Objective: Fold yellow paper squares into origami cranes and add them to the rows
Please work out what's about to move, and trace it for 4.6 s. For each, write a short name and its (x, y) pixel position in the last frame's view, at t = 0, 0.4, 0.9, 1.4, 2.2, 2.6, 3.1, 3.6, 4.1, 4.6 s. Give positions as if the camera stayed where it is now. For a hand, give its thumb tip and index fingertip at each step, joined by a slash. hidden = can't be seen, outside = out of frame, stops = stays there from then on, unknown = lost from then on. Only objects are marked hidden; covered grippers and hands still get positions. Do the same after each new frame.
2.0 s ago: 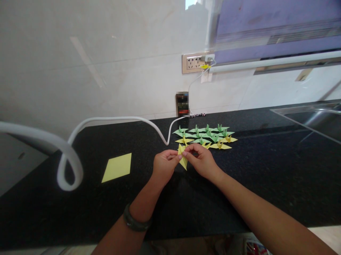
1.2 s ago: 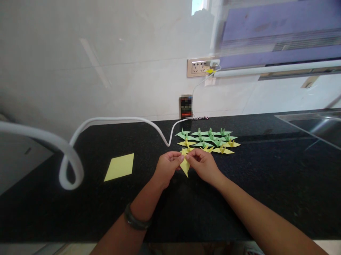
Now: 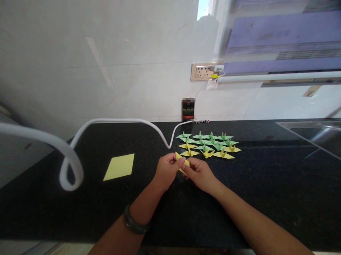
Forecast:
partly folded yellow origami paper: (182, 164) (182, 161) (182, 163) (183, 164) (183, 162) (176, 159) (182, 168) (181, 173) (188, 165) (185, 158)
left hand: (185, 159)/(184, 163) (184, 158)/(184, 162) (184, 159)/(182, 164) (183, 158)/(182, 164) (182, 158)/(180, 166) (174, 153)/(174, 159) (183, 159)/(181, 164) (183, 158)/(183, 161) (190, 165)/(189, 171) (182, 157)/(180, 161)
right hand: (183, 165)/(184, 171) (188, 164)/(188, 161) (187, 163)/(187, 164) (186, 162)/(184, 167) (182, 165)/(183, 176) (184, 165)/(185, 176) (185, 164)/(187, 171) (183, 168)/(187, 174) (189, 158)/(190, 163) (192, 155)/(195, 162)

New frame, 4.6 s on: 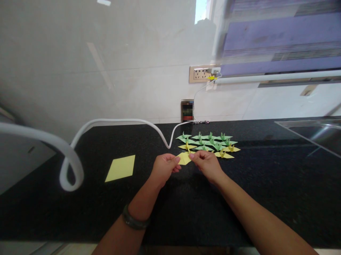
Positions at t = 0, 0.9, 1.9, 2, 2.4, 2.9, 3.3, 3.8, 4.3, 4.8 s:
left hand: (181, 157)/(180, 161) (184, 161)/(180, 156) (185, 161)/(180, 157) (185, 162)/(180, 158) (184, 162)/(178, 161) (184, 161)/(178, 160) (184, 161)/(181, 158) (184, 162)/(182, 159) (184, 162)/(183, 161) (187, 163)/(185, 161)
right hand: (191, 155)/(194, 162) (189, 160)/(189, 160) (189, 162)/(186, 159) (189, 162)/(186, 158) (189, 162)/(187, 159) (189, 161)/(185, 159) (189, 161)/(186, 158) (188, 161)/(187, 158) (188, 161)/(187, 159) (190, 162)/(188, 164)

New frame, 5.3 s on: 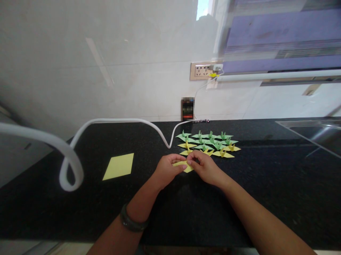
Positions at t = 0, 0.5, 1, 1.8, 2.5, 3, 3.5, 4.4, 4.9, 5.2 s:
partly folded yellow origami paper: (186, 166) (185, 168) (185, 169) (185, 167) (184, 168) (184, 155) stops
left hand: (187, 165)/(187, 161) (187, 164)/(185, 164) (186, 163)/(186, 165) (186, 164)/(185, 164) (183, 163)/(183, 165) (185, 159)/(182, 155) (185, 159)/(185, 157) (184, 159)/(181, 154) (185, 158)/(185, 156) (186, 158)/(185, 156)
right hand: (190, 161)/(189, 163) (191, 164)/(187, 165) (191, 167)/(187, 168) (189, 163)/(188, 166) (187, 164)/(187, 167) (189, 156)/(188, 157) (187, 158)/(188, 159) (188, 156)/(189, 156) (189, 158)/(188, 153) (189, 158)/(186, 154)

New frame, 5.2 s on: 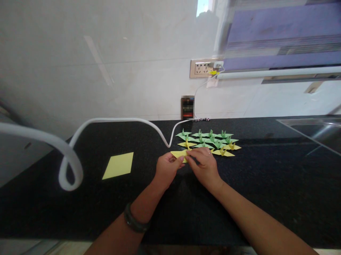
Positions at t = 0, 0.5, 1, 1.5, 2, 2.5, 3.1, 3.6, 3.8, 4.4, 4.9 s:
partly folded yellow origami paper: (182, 155) (183, 160) (179, 156) (176, 157) (182, 160) (181, 164) (181, 157) (185, 155) stops
right hand: (189, 157)/(186, 154) (190, 158)/(189, 160) (186, 162)/(184, 162) (185, 164)/(181, 161) (188, 158)/(187, 162) (186, 160)/(186, 164) (186, 160)/(187, 164) (187, 159)/(187, 163) (188, 158)/(188, 163) (188, 159)/(187, 161) (192, 154)/(194, 160)

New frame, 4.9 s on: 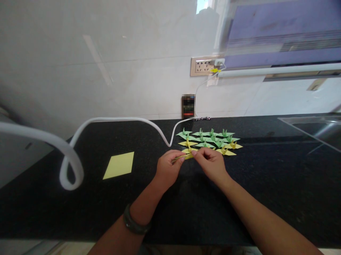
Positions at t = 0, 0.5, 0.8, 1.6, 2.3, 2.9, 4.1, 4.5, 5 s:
partly folded yellow origami paper: (187, 155) (186, 159) (187, 161) (186, 162) (186, 163) (184, 156) (184, 158) (182, 157) (184, 159)
right hand: (193, 153)/(195, 159) (190, 158)/(187, 157) (192, 159)/(187, 160) (191, 159)/(187, 158) (189, 159)/(189, 165) (190, 163)/(185, 160) (189, 161)/(187, 162) (191, 159)/(187, 157) (189, 162)/(185, 159)

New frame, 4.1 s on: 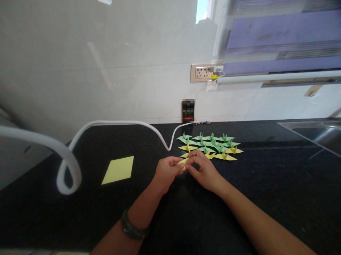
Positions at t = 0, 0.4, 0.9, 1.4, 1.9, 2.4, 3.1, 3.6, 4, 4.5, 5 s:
right hand: (189, 166)/(187, 167) (191, 163)/(187, 162) (189, 166)/(186, 163) (191, 164)/(187, 165) (190, 166)/(188, 168) (191, 166)/(189, 168) (196, 157)/(193, 152) (189, 160)/(191, 159) (189, 160)/(190, 162) (190, 162)/(191, 164) (188, 163)/(187, 163)

